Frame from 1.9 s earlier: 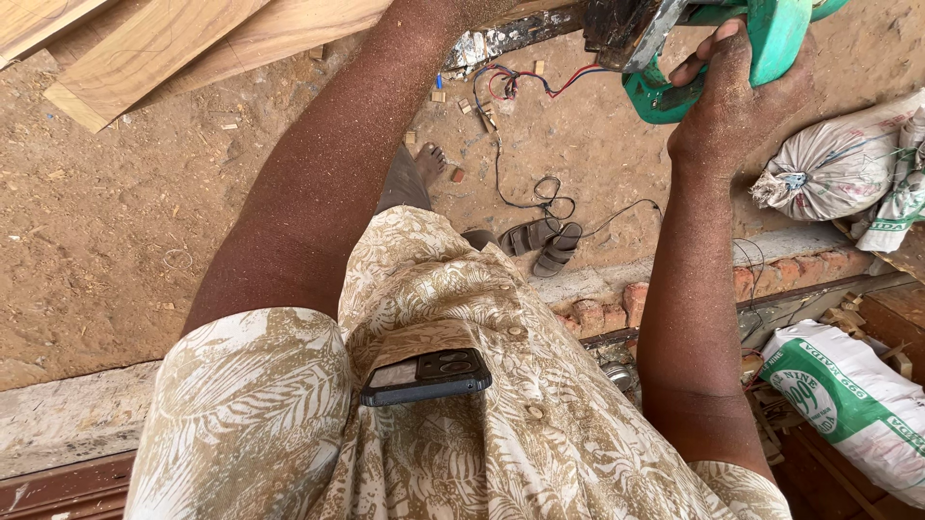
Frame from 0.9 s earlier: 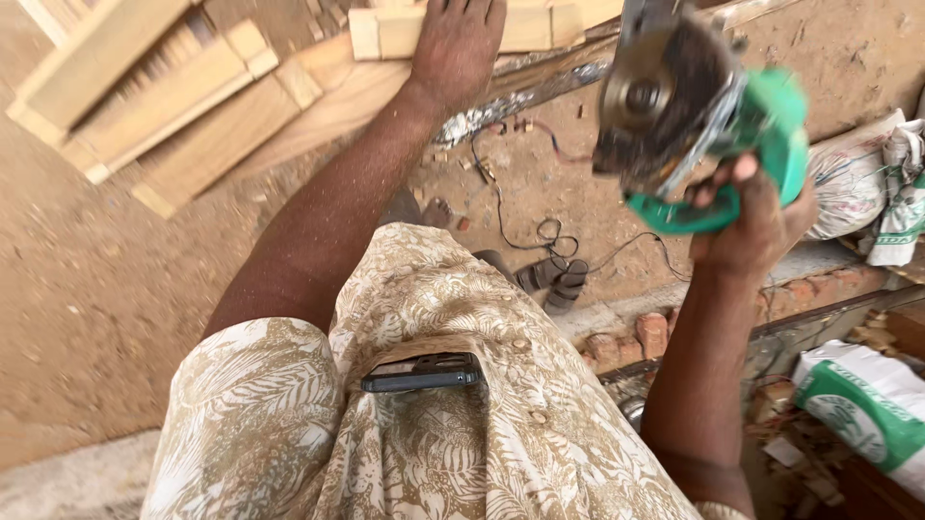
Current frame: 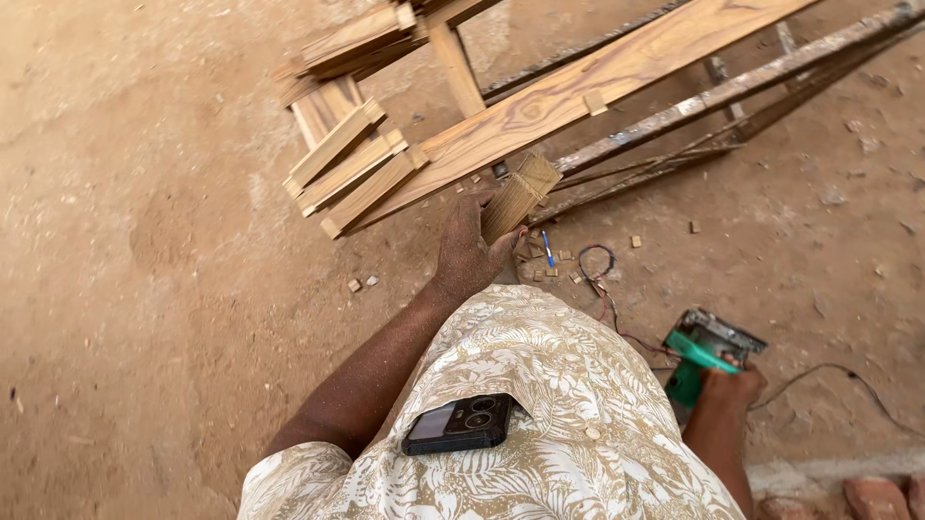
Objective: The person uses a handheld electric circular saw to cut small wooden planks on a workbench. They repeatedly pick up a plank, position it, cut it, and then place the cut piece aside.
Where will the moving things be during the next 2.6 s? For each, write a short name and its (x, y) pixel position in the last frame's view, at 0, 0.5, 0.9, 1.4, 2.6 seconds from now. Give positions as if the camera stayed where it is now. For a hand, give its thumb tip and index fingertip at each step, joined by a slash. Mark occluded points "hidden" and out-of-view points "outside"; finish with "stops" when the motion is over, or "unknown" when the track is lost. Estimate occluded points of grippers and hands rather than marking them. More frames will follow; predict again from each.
green circular saw: (711, 354) (681, 400) (689, 427) (692, 427) (716, 431)
short notched wooden plank: (513, 202) (321, 154) (320, 96) (323, 129) (323, 129)
short notched wooden plank: hidden (331, 43) (331, 43) (414, 49) (568, 144)
left hand: (524, 235)/(497, 195) (348, 151)/(334, 121) (347, 109)/(333, 69) (423, 92)/(393, 30) (552, 167)/(552, 143)
right hand: (754, 356)/(750, 359) (709, 410)/(698, 411) (721, 433)/(706, 435) (740, 436)/(727, 432) (769, 443)/(759, 446)

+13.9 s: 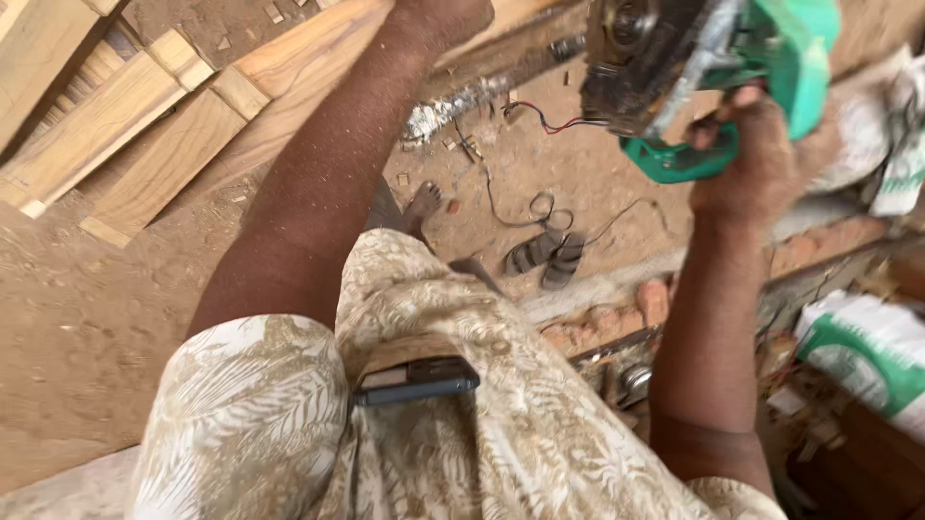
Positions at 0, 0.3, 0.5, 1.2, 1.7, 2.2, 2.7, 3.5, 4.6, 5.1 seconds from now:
green circular saw: (708, 79) (787, 172) (731, 207) (583, 264) (572, 268) (570, 255) (548, 264) (549, 215) (569, 248) (559, 239)
right hand: (754, 89)/(761, 75) (839, 251)/(829, 252) (773, 259)/(762, 262) (612, 257)/(608, 261) (590, 262)/(582, 269) (604, 242)/(598, 245) (577, 256)/(571, 261) (562, 207)/(560, 214) (569, 234)/(561, 257) (580, 232)/(576, 238)

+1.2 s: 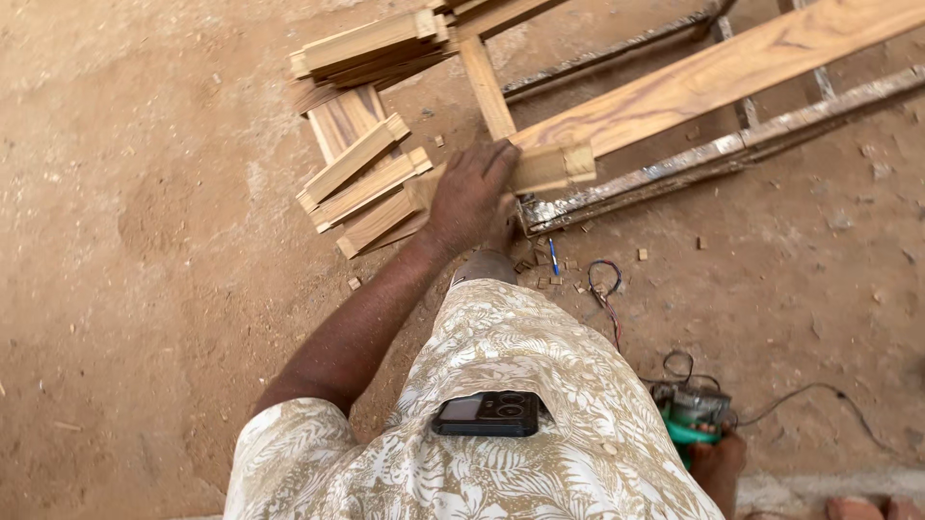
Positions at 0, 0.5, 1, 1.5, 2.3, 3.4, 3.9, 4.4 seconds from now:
green circular saw: (691, 416) (674, 416) (667, 399) (643, 406) (640, 355) (669, 394) (652, 380) (694, 340)
short notched wooden plank: (503, 175) (339, 57) (340, 107) stops
short notched wooden plank: hidden outside (472, 32) (514, 15) (498, 171) (524, 141) (517, 142) (521, 159)
left hand: (512, 198)/(512, 152) (360, 76)/(346, 30) (443, 55)/outside (499, 47)/outside (493, 185)/(497, 156) (517, 157)/(523, 116) (529, 168)/(529, 121) (543, 174)/(537, 144)
right hand: (726, 412)/(721, 416) (695, 412)/(685, 417) (704, 388)/(698, 391) (674, 400)/(669, 406) (653, 348)/(652, 356) (668, 379)/(662, 404) (673, 374)/(671, 381) (721, 357)/(725, 355)

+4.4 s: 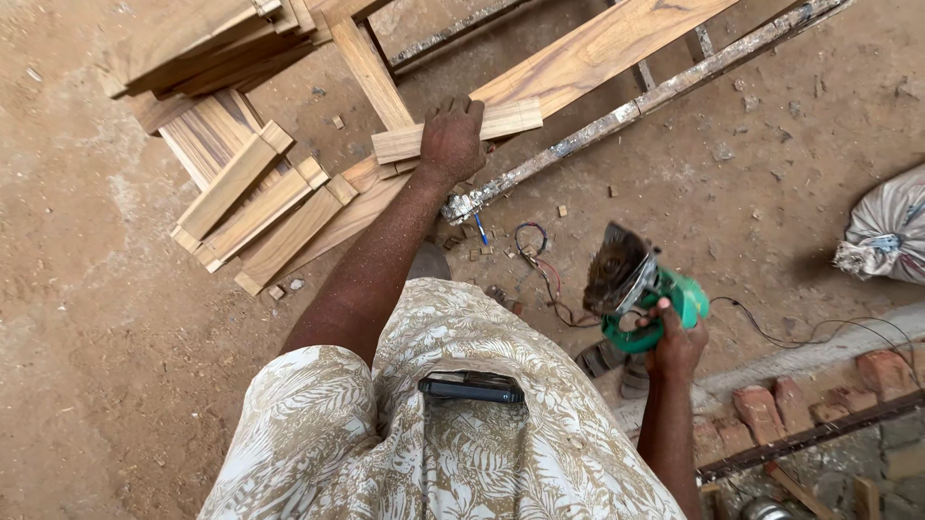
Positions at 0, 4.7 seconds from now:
green circular saw: (639, 289) (609, 113)
short notched wooden plank: (457, 130) (449, 152)
right hand: (664, 301)/(666, 298) (643, 104)/(645, 99)

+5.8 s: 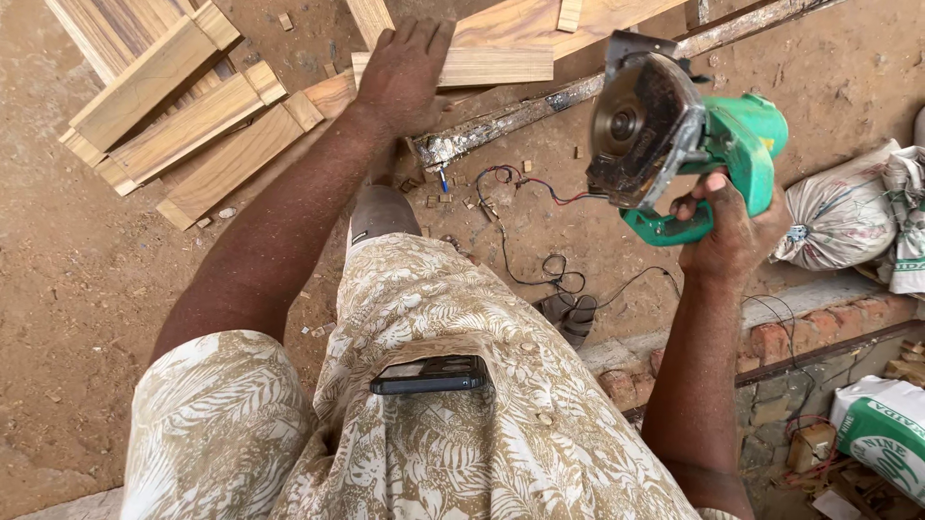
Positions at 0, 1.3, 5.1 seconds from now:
green circular saw: (679, 142) (604, 90) (696, 281)
left hand: (445, 107)/(445, 26) (458, 73)/(458, 46) unknown
right hand: (717, 173)/(719, 166) (617, 114)/(629, 110) (723, 311)/(726, 308)

